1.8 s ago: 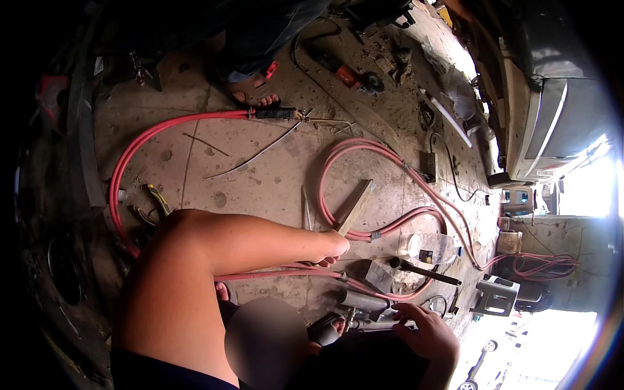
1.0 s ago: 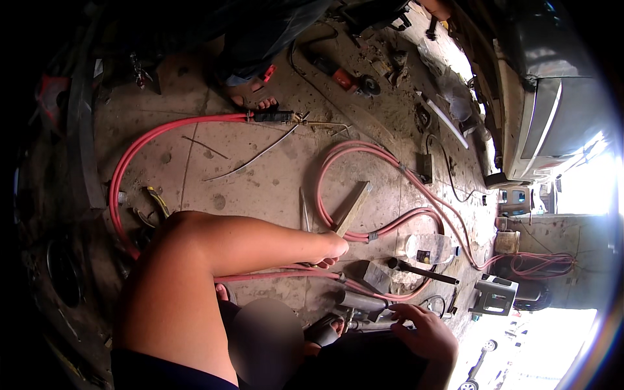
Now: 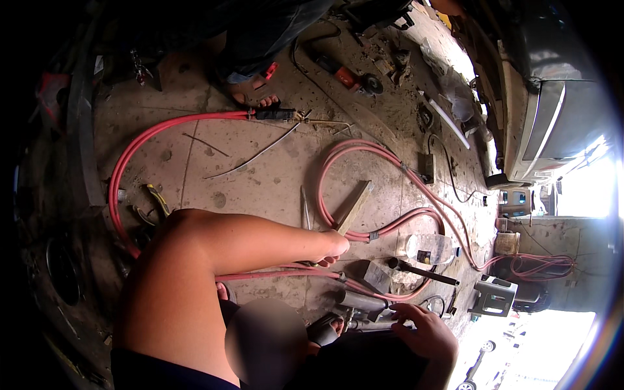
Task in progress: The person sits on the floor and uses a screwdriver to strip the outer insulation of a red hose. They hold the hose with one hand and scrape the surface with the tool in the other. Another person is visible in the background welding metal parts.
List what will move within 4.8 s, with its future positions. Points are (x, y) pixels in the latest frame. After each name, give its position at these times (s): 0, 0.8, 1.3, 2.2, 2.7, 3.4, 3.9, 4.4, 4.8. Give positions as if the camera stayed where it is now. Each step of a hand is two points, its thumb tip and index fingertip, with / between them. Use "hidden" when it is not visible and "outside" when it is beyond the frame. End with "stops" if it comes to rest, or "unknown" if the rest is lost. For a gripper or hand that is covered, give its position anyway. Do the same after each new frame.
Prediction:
left hand: (346, 249)/(341, 253) (345, 250)/(341, 252) (362, 255)/(359, 258) (273, 166)/(275, 169) (256, 200)/(255, 194) (259, 227)/(246, 210) (292, 277)/(281, 253) (343, 316)/(346, 299) (341, 335)/(339, 313)
right hand: (393, 328)/(395, 308) (393, 330)/(395, 308) (363, 346)/(361, 325) (283, 120)/(284, 114) (251, 133)/(213, 117) (215, 149)/(183, 118) (223, 169)/(211, 126) (310, 213)/(315, 195) (313, 261)/(314, 254)

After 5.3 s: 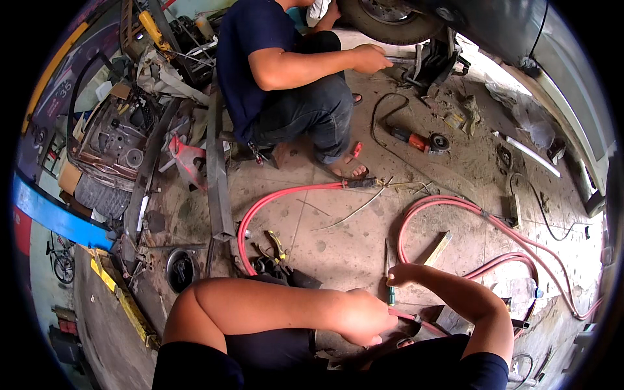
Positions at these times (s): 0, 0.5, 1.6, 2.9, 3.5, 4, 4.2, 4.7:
left hand: (371, 340)/(374, 323) (368, 339)/(371, 323) (344, 336)/(347, 329) (364, 332)/(363, 326) stops
right hand: (387, 285)/(393, 280) (392, 284)/(396, 277) (418, 313)/(422, 307) (418, 306)/(423, 299) stops

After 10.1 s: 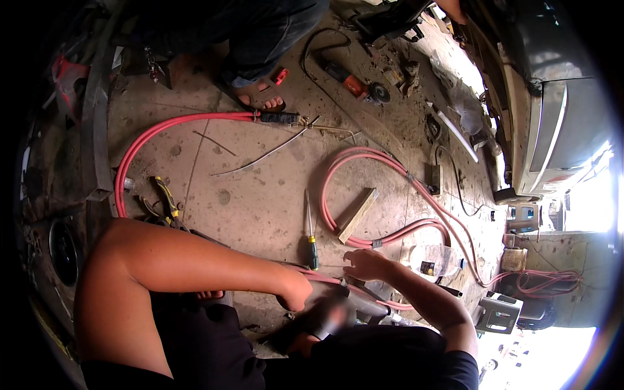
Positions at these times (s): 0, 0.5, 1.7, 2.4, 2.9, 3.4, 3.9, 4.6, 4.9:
left hand: (297, 309)/(290, 300) (299, 308)/(291, 299) (298, 306)/(292, 299) (298, 305)/(291, 297) (297, 305)/(291, 297) (297, 305)/(291, 296) (296, 307)/(289, 299) (276, 271)/(273, 255) (307, 283)/(308, 249)
right hand: (346, 270)/(347, 261) (346, 270)/(347, 260) (346, 271)/(347, 262) (345, 270)/(346, 262) (345, 270)/(346, 261) (346, 270)/(347, 262) (345, 272)/(346, 262) (342, 195)/(337, 191) (313, 136)/(299, 130)

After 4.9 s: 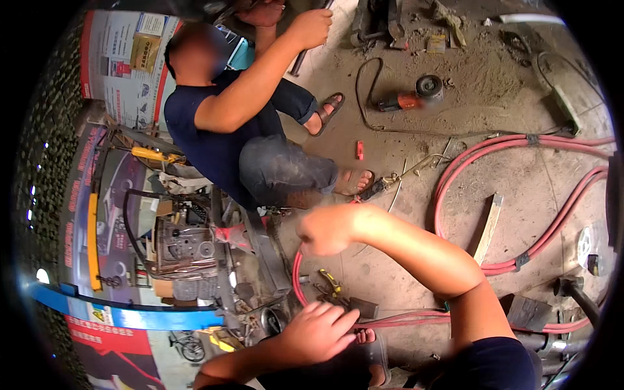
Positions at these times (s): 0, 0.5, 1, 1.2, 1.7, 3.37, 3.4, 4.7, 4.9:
left hand: (351, 339)/(356, 314) (370, 332)/(368, 312) (370, 327)/(369, 308) (374, 324)/(373, 304) (376, 340)/(378, 318) (397, 347)/(413, 348) (402, 347)/(415, 347) (436, 344)/(449, 343) (435, 346)/(449, 344)
right hand: (311, 247)/(318, 239) (302, 268)/(307, 260) (275, 282)/(280, 268) (247, 277)/(252, 260) (243, 322)/(257, 302) (385, 380)/(406, 361) (391, 376)/(412, 357) (401, 382)/(422, 363) (399, 383)/(420, 363)

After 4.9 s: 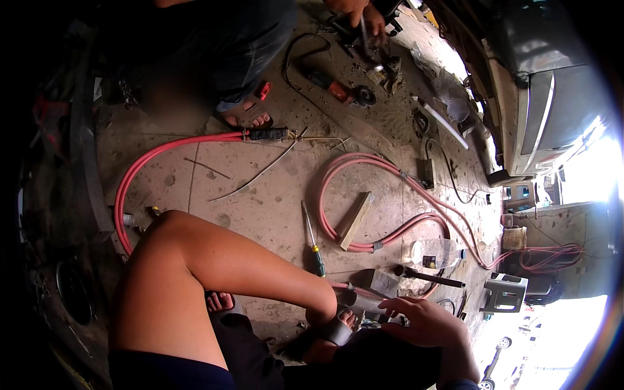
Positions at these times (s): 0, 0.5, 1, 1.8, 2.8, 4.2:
left hand: (319, 311)/(330, 308) (300, 314)/(299, 309) (280, 302)/(275, 296) (297, 299)/(292, 297) (286, 298)/(282, 293) (275, 285)/(281, 286)
right hand: (387, 328)/(384, 308) (381, 339)/(374, 316) (361, 272)/(362, 261) (362, 274)/(362, 263) (353, 277)/(354, 268) (340, 276)/(341, 273)

